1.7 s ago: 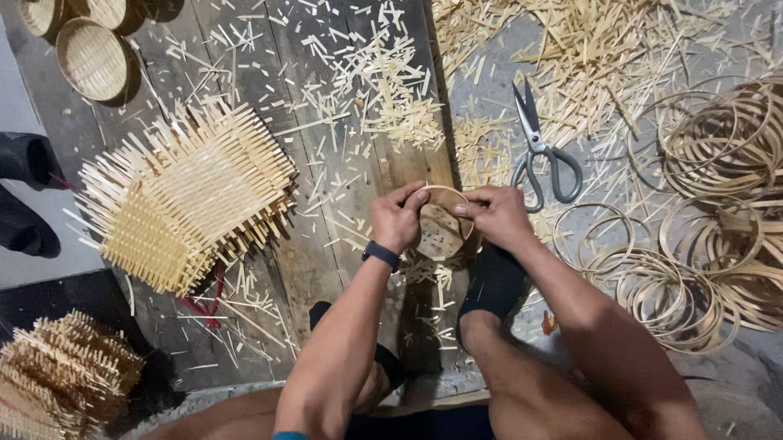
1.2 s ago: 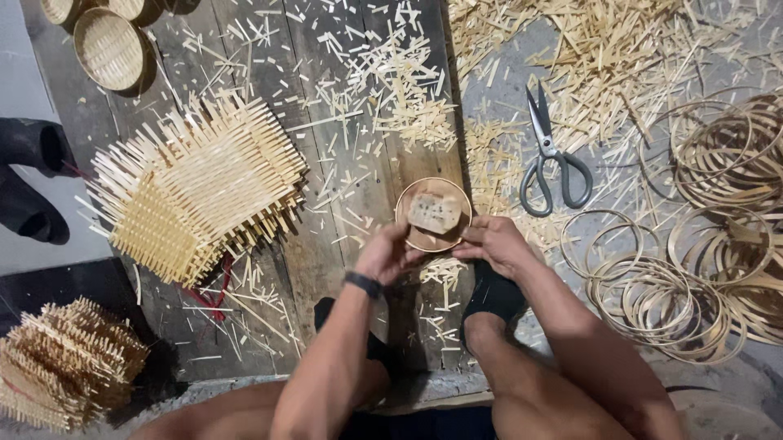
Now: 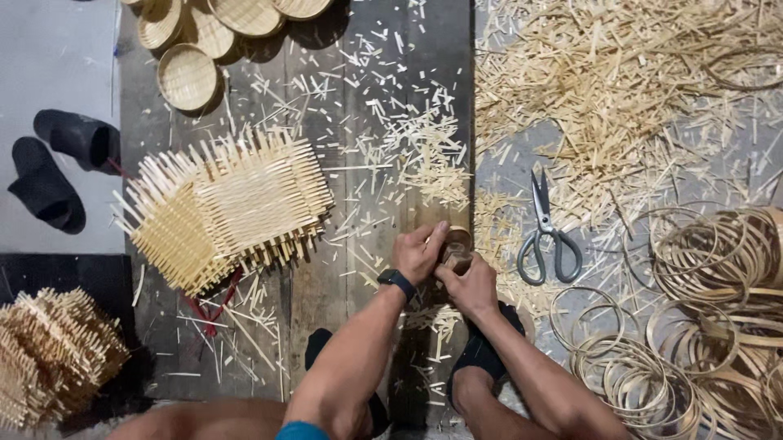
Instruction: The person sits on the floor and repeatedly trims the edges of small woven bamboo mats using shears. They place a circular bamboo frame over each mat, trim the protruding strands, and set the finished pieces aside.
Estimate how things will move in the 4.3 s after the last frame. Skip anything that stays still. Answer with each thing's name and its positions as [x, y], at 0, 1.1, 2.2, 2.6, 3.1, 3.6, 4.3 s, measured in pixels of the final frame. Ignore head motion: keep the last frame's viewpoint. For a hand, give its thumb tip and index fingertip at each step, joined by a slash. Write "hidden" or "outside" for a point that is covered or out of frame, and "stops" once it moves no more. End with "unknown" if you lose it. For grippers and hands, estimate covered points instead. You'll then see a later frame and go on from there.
round wooden mold with block handle: [456, 254] [470, 268] [442, 249] hidden hidden hidden hidden
small round woven bamboo tray: [450, 238] [242, 16] stops
woven bamboo mat: [261, 192] [261, 192] [284, 168] [440, 247] [440, 243] [458, 252] [458, 252]
thin bamboo ring: hidden hidden hidden hidden hidden [616, 315] [515, 374]
left hand: [446, 224]/[438, 237] [404, 223]/[398, 219] [313, 200]/[305, 196] [456, 310]/[451, 296] [408, 253]/[401, 251] [410, 225]/[383, 203] [460, 251]/[474, 313]
right hand: [440, 273]/[457, 266] [475, 274]/[475, 267] [482, 253]/[474, 253] [476, 259]/[480, 254] [485, 246]/[492, 238] [618, 285]/[625, 277] [479, 305]/[490, 307]

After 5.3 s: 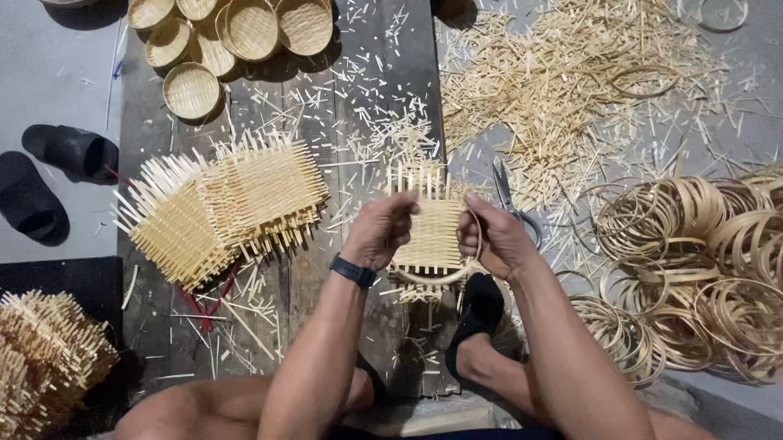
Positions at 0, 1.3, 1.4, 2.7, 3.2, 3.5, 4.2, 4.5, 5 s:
woven bamboo mat: [427, 230] [427, 230] [427, 230] [415, 203] [414, 212] [414, 213] [407, 216] [400, 223] [408, 229]
thin bamboo ring: [438, 242] [407, 222] [406, 223] [414, 215] [410, 223] [412, 224] [404, 224] [404, 224] [408, 230]
left hand: [412, 196]/[414, 209] [375, 221]/[369, 216] [375, 221]/[371, 217] [403, 187]/[400, 178] [405, 186]/[401, 192] [406, 191]/[403, 197] [383, 201]/[373, 198] [375, 208]/[372, 220] [380, 211]/[378, 226]
right hand: [471, 198]/[471, 226] [436, 221]/[439, 215] [434, 219]/[438, 214] [414, 238]/[409, 254] [406, 250]/[401, 265] [425, 208]/[429, 211] [395, 194]/[400, 201] [388, 198]/[400, 205] [433, 171]/[435, 178]

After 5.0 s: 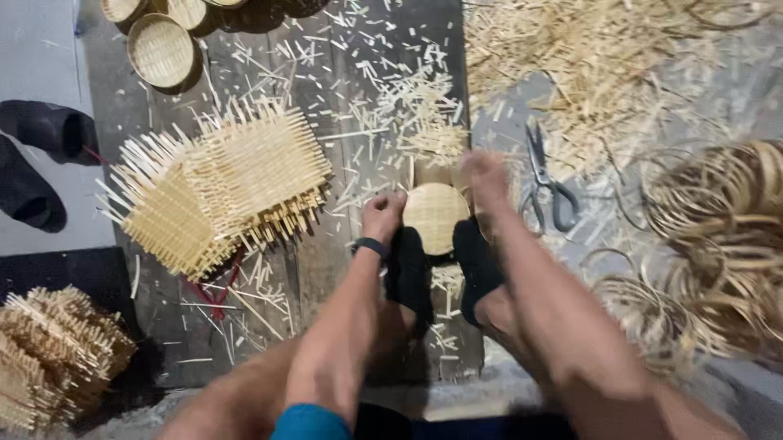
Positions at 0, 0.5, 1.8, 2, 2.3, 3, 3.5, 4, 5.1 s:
woven bamboo mat: [434, 218] [430, 217] [421, 209] [424, 211] [431, 213] [436, 219] [439, 215] [436, 216] [430, 219]
large grey-handled shears: [542, 178] [542, 178] [497, 230] [510, 233] [494, 219] [489, 210] stops
left hand: [402, 192]/[401, 207] [425, 248]/[430, 239] [436, 230]/[431, 202] [439, 234]/[434, 205] [445, 237]/[444, 208] [442, 249]/[456, 224] [433, 238]/[432, 201] [426, 238]/[437, 208] [430, 251]/[438, 207]
right hand: [466, 151]/[468, 157] [548, 233]/[556, 225] [483, 251]/[485, 261] [503, 251]/[524, 244] [509, 237]/[522, 224] [507, 227]/[521, 211] [513, 224]/[524, 211] [507, 236]/[525, 214] [509, 230]/[513, 214]

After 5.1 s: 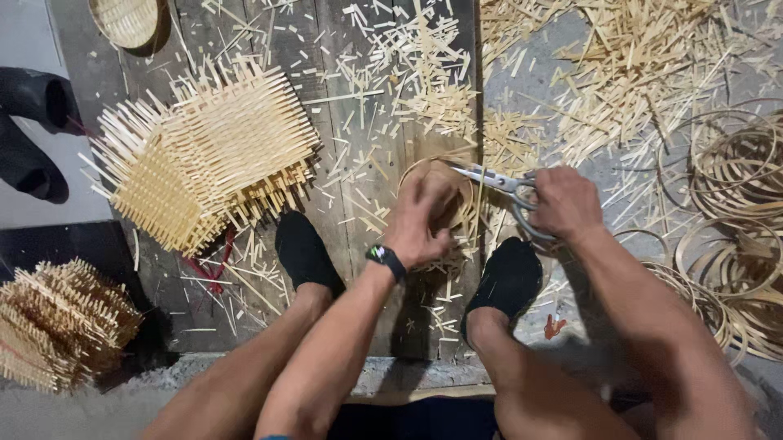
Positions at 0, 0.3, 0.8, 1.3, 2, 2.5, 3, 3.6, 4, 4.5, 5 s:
round wooden mold with block handle: [437, 196] [443, 195] [438, 204] [440, 201] [451, 228] [440, 203] [442, 201] [443, 210] [456, 218] [446, 215] [472, 226]
woven bamboo mat: [437, 196] [443, 195] [439, 204] [441, 200] [452, 210] [440, 203] [437, 201] [432, 197] [439, 209] [426, 190] outside
thin bamboo ring: [437, 194] [443, 195] [439, 204] [441, 200] [452, 210] [440, 203] [437, 201] [432, 197] [439, 209] [426, 190] outside
large grey-handled shears: [508, 185] [500, 184] [502, 188] [503, 188] [568, 150] stops
left hand: [436, 230]/[447, 182] [434, 222]/[433, 179] [443, 228]/[453, 188] [449, 233]/[463, 197] [438, 198]/[439, 187] [416, 220]/[422, 218] [421, 225]/[416, 209] [417, 219]/[410, 197] [439, 199]/[439, 192] [419, 171]/[420, 176] [263, 71]/[295, 70]
right hand: [529, 205]/[536, 186] [525, 203]/[544, 184] [527, 199]/[534, 185] [525, 195]/[536, 189] [468, 207]/[470, 199] [470, 216]/[469, 218] [464, 235]/[462, 228] [486, 205]/[472, 210] [446, 226]/[449, 235] [442, 225]/[454, 218] [488, 223]/[488, 239]

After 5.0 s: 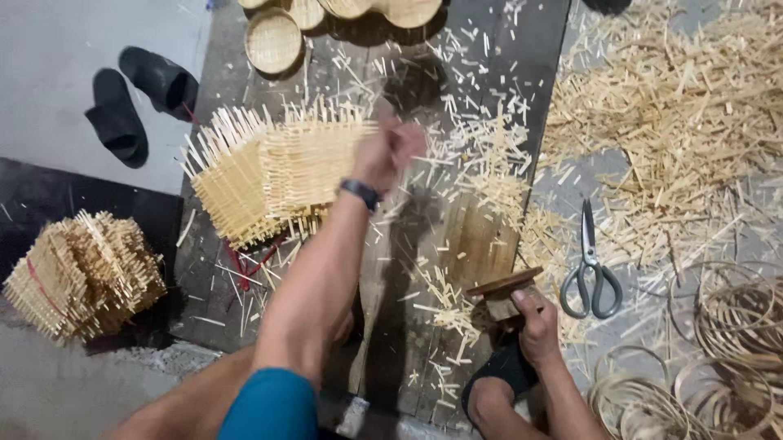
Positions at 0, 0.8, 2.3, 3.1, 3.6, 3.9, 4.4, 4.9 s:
round wooden mold with block handle: [505, 293] [466, 270] hidden hidden hidden hidden hidden hidden
woven bamboo mat: [316, 159] [332, 157] [477, 265] stops
thin bamboo ring: hidden hidden hidden [637, 297] [541, 246] [581, 261] [521, 343] [522, 310]
left hand: [383, 119]/[402, 126] [338, 191]/[336, 171] [438, 264]/[432, 258] [510, 254]/[508, 232] [498, 219]/[520, 226] [541, 288]/[552, 273] [520, 233]/[546, 300] [513, 244]/[521, 271]
right hand: [521, 294]/[516, 309] [489, 285]/[486, 282] [541, 290]/[548, 283] [679, 267]/[677, 265] [561, 303]/[570, 282] [561, 287]/[550, 289] [525, 301]/[529, 284] [542, 290]/[550, 269]

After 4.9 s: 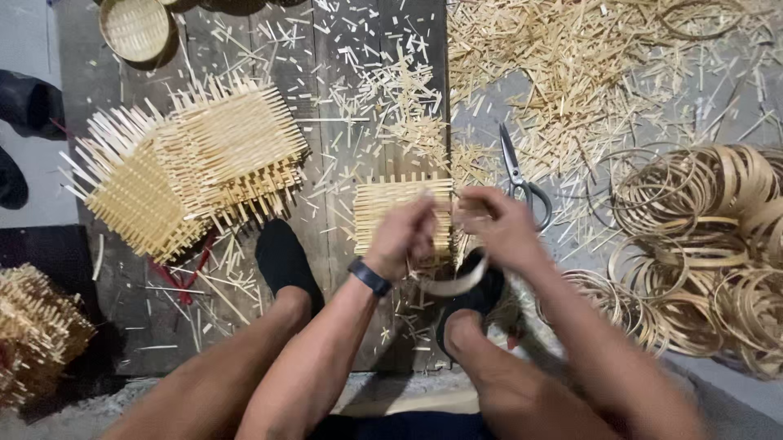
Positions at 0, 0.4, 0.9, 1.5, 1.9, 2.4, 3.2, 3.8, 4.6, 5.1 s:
woven bamboo mat: [401, 220] [401, 220] [401, 220] [401, 220] [401, 220] [401, 220] [417, 209] [414, 211] [406, 218] [410, 212]
thin bamboo ring: [447, 251] [463, 259] [416, 215] [405, 218] [405, 219] [404, 222] [414, 216] [407, 215] [404, 218] [407, 211]
left hand: [423, 190]/[437, 214] [437, 205]/[439, 215] [372, 194]/[374, 197] [369, 210]/[366, 204] [371, 213]/[366, 207] [371, 213]/[368, 208] [408, 187]/[404, 180] [406, 185]/[403, 183] [400, 197]/[397, 181] [406, 261]/[417, 249]
right hand: [459, 226]/[463, 205] [504, 220]/[506, 242] [459, 212]/[464, 207] [437, 214]/[443, 208] [438, 215]/[443, 208] [439, 216]/[444, 211] [405, 247]/[404, 260] [434, 218]/[436, 222] [469, 189]/[472, 194] [523, 224]/[530, 218]

